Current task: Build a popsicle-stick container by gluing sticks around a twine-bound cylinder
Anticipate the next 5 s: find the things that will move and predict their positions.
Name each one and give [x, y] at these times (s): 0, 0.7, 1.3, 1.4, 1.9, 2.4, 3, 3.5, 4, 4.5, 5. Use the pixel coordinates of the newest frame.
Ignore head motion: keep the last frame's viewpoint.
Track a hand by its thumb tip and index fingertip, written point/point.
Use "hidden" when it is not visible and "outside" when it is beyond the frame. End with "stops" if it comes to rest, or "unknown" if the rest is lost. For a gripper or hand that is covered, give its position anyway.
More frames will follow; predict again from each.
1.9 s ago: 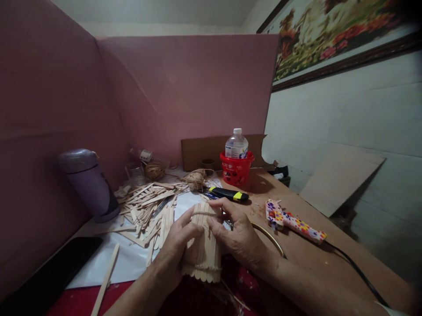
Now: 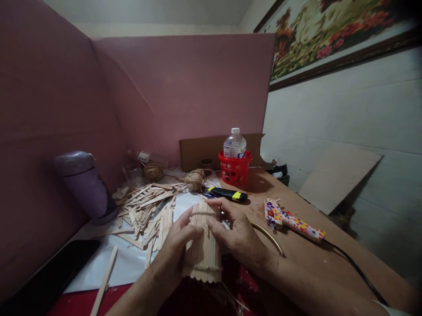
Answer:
twine-bound popsicle-stick container: [204, 243] [203, 244] [204, 244] [204, 244] [204, 245] [204, 244] [204, 244] [204, 245] [204, 244] [201, 234] [181, 216]
left hand: [206, 226]/[206, 203] [205, 227]/[205, 205] [205, 227]/[206, 205] [205, 227]/[206, 205] [205, 228]/[207, 205] [205, 228]/[207, 206] [205, 228]/[206, 205] [206, 228]/[207, 206] [205, 228]/[206, 205] [195, 217]/[204, 204] [175, 204]/[186, 197]
right hand: [209, 220]/[204, 205] [208, 221]/[203, 207] [208, 221]/[203, 207] [209, 221]/[204, 207] [209, 221]/[203, 207] [209, 221]/[203, 206] [209, 222]/[203, 208] [210, 223]/[203, 208] [209, 220]/[203, 207] [229, 193]/[218, 190] [271, 174]/[263, 185]

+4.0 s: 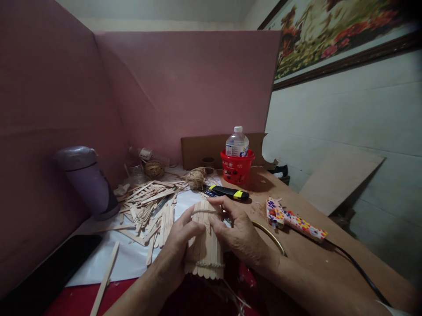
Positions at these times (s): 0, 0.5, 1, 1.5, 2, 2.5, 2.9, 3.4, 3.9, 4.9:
twine-bound popsicle-stick container: [206, 241] [203, 231] [183, 213] [178, 210] [172, 208] [175, 211] [185, 221] [192, 227] [194, 231] [194, 232]
left hand: [207, 225]/[208, 202] [198, 214]/[207, 202] [177, 200]/[188, 194] [172, 198]/[185, 192] [165, 193]/[179, 187] [164, 192]/[182, 188] [177, 194]/[188, 192] [189, 199]/[196, 193] [193, 201]/[195, 193] [195, 202]/[190, 192]
right hand: [211, 217]/[205, 204] [233, 191]/[221, 187] [276, 171]/[268, 182] [277, 224]/[273, 230] [254, 227]/[252, 234] [223, 221]/[219, 226] [206, 220]/[198, 224] [208, 221]/[198, 225] [209, 220]/[203, 226] [212, 220]/[207, 228]

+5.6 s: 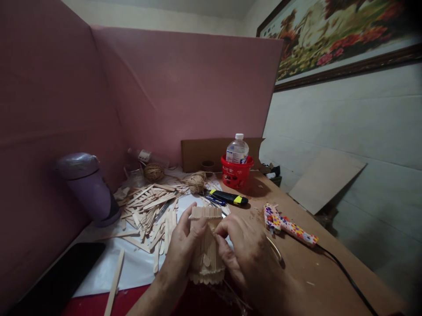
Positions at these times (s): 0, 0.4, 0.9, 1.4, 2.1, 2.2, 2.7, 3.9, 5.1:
twine-bound popsicle-stick container: [206, 246] [207, 244] [202, 236] [206, 242] [206, 242] [207, 242] [205, 240] [207, 243] [209, 241]
left hand: [206, 214]/[198, 202] [206, 213]/[203, 203] [200, 209]/[201, 204] [206, 213]/[202, 203] [209, 216]/[195, 199] [209, 216]/[196, 199] [206, 213]/[202, 204] [207, 216]/[196, 202] [209, 212]/[210, 207]
right hand: [223, 234]/[219, 243] [228, 237]/[222, 244] [243, 247]/[234, 251] [227, 235]/[218, 241] [228, 235]/[222, 243] [228, 236]/[222, 244] [231, 245]/[223, 253] [225, 233]/[220, 241] [233, 235]/[223, 241]

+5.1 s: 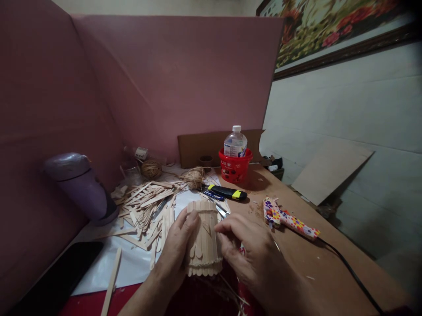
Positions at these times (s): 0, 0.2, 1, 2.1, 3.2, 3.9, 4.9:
twine-bound popsicle-stick container: [203, 239] [203, 239] [203, 241] [203, 241] [210, 248] [210, 249] [200, 239]
left hand: [201, 210]/[204, 204] [203, 211]/[203, 203] [206, 215]/[194, 198] [204, 214]/[193, 198] [211, 216]/[207, 203] [213, 217]/[214, 206] [198, 208]/[203, 207]
right hand: [227, 233]/[216, 239] [221, 231]/[215, 239] [223, 231]/[216, 239] [221, 232]/[216, 241] [226, 238]/[221, 245] [228, 238]/[223, 249] [232, 249]/[234, 264]

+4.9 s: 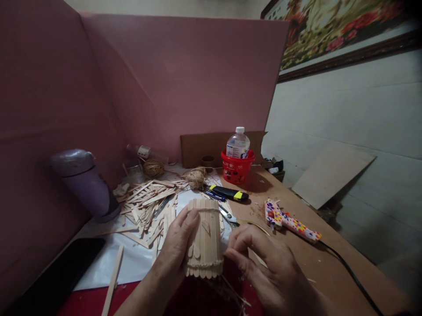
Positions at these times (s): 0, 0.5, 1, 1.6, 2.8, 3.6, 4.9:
left hand: [202, 208]/[206, 207] [204, 211]/[205, 201] [205, 214]/[196, 198] [204, 210]/[207, 202] [203, 212]/[197, 198] [210, 216]/[197, 197] [200, 213]/[210, 215]
right hand: [236, 249]/[238, 264] [224, 235]/[216, 241] [224, 235]/[220, 245] [230, 238]/[222, 246] [225, 235]/[225, 251] [229, 235]/[221, 243] [240, 258]/[241, 282]

